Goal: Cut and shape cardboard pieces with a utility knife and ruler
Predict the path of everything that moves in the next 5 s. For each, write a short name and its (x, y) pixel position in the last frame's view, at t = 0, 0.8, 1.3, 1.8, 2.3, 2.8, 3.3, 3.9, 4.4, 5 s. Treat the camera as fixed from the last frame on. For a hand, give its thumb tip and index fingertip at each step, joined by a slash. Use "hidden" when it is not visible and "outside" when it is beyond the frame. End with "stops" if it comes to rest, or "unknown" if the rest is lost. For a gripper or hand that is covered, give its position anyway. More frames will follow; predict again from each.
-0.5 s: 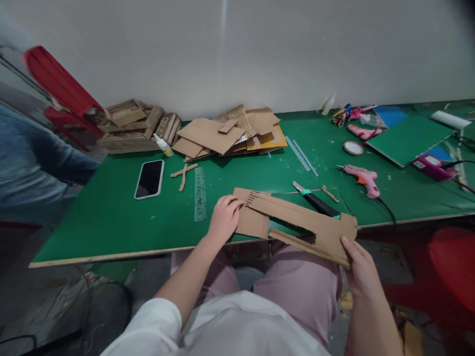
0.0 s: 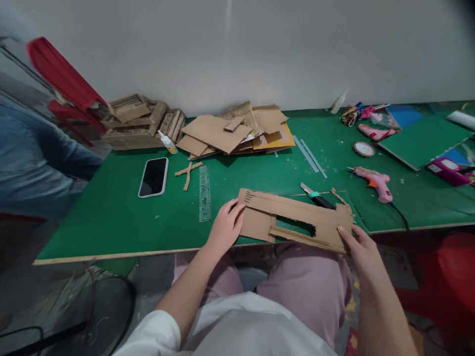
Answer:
long cardboard piece with slot cutout: (295, 212) (300, 199) (302, 194) (303, 190) (303, 195) (305, 196) (302, 197) (291, 212) (287, 219) (265, 196)
left hand: (241, 214)/(245, 205) (248, 179)/(251, 180) (248, 176)/(254, 169) (248, 175)/(255, 168) (250, 186)/(253, 167) (247, 192)/(249, 176) (245, 191)/(247, 178) (246, 193)/(244, 187) (236, 210)/(238, 201) (244, 232)/(241, 208)
right hand: (336, 227)/(337, 224) (338, 216)/(336, 213) (342, 211)/(340, 211) (342, 204)/(343, 209) (348, 210)/(348, 206) (352, 214)/(351, 210) (348, 214)/(348, 210) (342, 219)/(340, 214) (335, 211)/(330, 211) (333, 208)/(335, 202)

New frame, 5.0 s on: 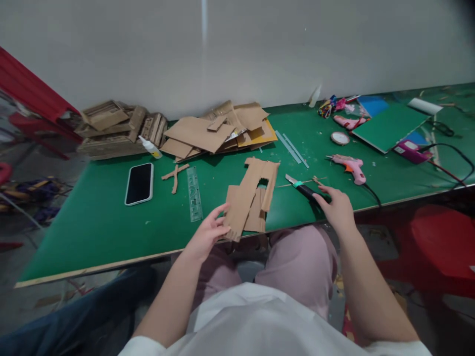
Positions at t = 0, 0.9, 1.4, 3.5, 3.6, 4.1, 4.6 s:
long cardboard piece with slot cutout: (251, 190) (285, 195) (294, 187) (309, 151) (300, 149) (308, 206) (350, 242)
square cardboard piece: (256, 216) (256, 216) (263, 203) (301, 226) (286, 220) (248, 240) (255, 210)
black and green utility knife: (306, 192) (304, 211) (312, 211) (330, 196) (350, 214) (397, 205) (423, 317)
left hand: (234, 225)/(230, 204) (268, 233)/(263, 210) (266, 224)/(260, 205) (278, 213)/(273, 216) (266, 210)/(260, 212) (244, 222)/(237, 220) (244, 196)/(239, 199)
right hand: (315, 194)/(317, 188) (288, 220)/(297, 214) (294, 219)/(303, 215) (299, 202)/(295, 205) (317, 210)/(320, 214) (361, 213)/(367, 206) (371, 286)/(383, 291)

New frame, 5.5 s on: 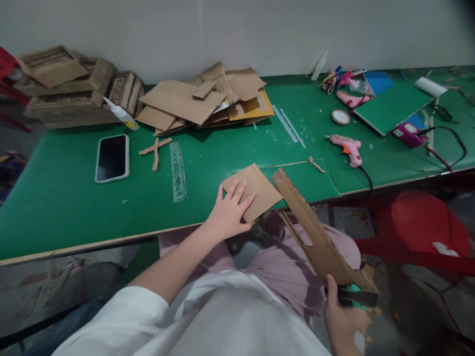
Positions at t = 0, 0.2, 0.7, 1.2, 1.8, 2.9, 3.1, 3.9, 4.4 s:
long cardboard piece with slot cutout: (315, 230) (313, 228) (312, 230) (311, 229) (309, 228) (339, 204) (332, 198) (293, 210) (205, 183)
square cardboard piece: (252, 193) (254, 193) (255, 192) (257, 191) hidden (261, 155) (258, 150) (256, 145) (256, 145)
black and green utility knife: (355, 294) (351, 292) (342, 294) (342, 293) (343, 291) (386, 266) (382, 252) (381, 215) (273, 164)
right hand: (329, 276)/(334, 282) (328, 274)/(337, 279) (323, 278)/(330, 283) (323, 277)/(328, 283) (326, 276)/(329, 283) (356, 252)/(366, 262) (353, 242)/(365, 251) (350, 216)/(351, 212) (270, 172)/(264, 165)

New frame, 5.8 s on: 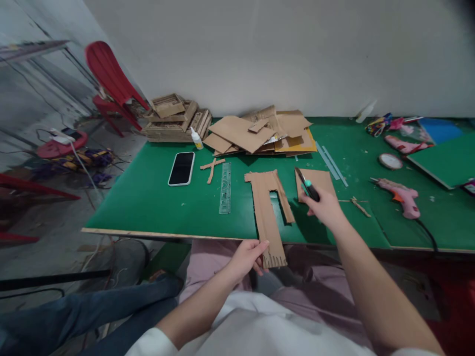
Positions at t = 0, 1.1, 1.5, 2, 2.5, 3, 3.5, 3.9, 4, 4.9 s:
long cardboard piece with slot cutout: (266, 210) (272, 197) (272, 197) (272, 192) (272, 192) (272, 192) (272, 192) (272, 192) (272, 192) (268, 190)
square cardboard piece: (317, 185) (317, 185) (317, 185) (317, 185) (317, 185) (319, 186) (333, 191) (293, 206) (288, 207) (274, 212)
black and green utility knife: (309, 187) (286, 228) (283, 230) (297, 224) (327, 188) (334, 181) (369, 206) (326, 214) (321, 213) (311, 220)
clear plastic ruler: (226, 188) (233, 196) (240, 209) (235, 204) (234, 193) stops
left hand: (271, 241)/(267, 255) (243, 235)/(237, 216) (240, 241)/(247, 236) (226, 222)/(234, 214) (228, 222)/(241, 216) (260, 226)/(265, 213) (267, 242)/(268, 233) (267, 243)/(264, 238) (267, 243)/(264, 240) (261, 244)/(261, 236)
right hand: (301, 196)/(302, 194) (277, 237)/(279, 234) (277, 240)/(280, 238) (289, 228)/(293, 231) (316, 196)/(330, 195) (317, 196)/(339, 176) (350, 204)/(357, 207) (313, 213)/(318, 215) (308, 215)/(315, 218) (299, 220)/(307, 222)

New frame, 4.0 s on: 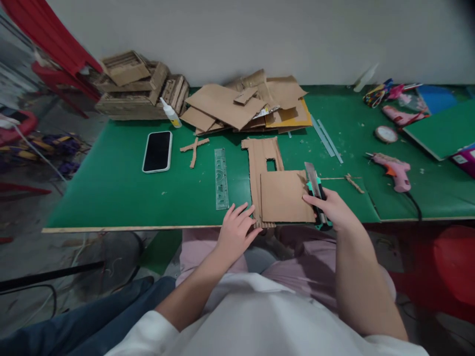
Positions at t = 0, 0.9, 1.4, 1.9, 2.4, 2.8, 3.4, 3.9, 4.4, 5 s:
square cardboard piece: (286, 196) (275, 202) (274, 202) (272, 202) (273, 202) (275, 203) (278, 201) stops
black and green utility knife: (315, 194) (306, 201) (304, 201) (303, 200) (303, 200) (304, 200) (304, 198) (303, 195) stops
left hand: (260, 228)/(256, 225) (253, 229)/(253, 221) (255, 229)/(257, 219) (252, 226)/(258, 221) (259, 220)/(260, 217) (260, 233)/(263, 211) stops
right hand: (303, 197)/(310, 199) (293, 202)/(301, 203) (292, 204)/(297, 204) (291, 203)/(297, 204) (292, 202)/(296, 203) (292, 202)/(297, 203) (292, 201)/(297, 201) stops

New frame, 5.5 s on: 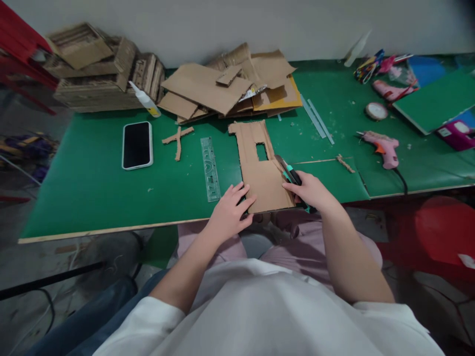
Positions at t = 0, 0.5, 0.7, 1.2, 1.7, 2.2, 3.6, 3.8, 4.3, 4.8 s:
left hand: (250, 212)/(256, 198) (267, 212)/(261, 196) (266, 212)/(262, 197) (263, 211)/(261, 198) (263, 210)/(261, 198) (263, 210)/(261, 198) (253, 210)/(255, 195) stops

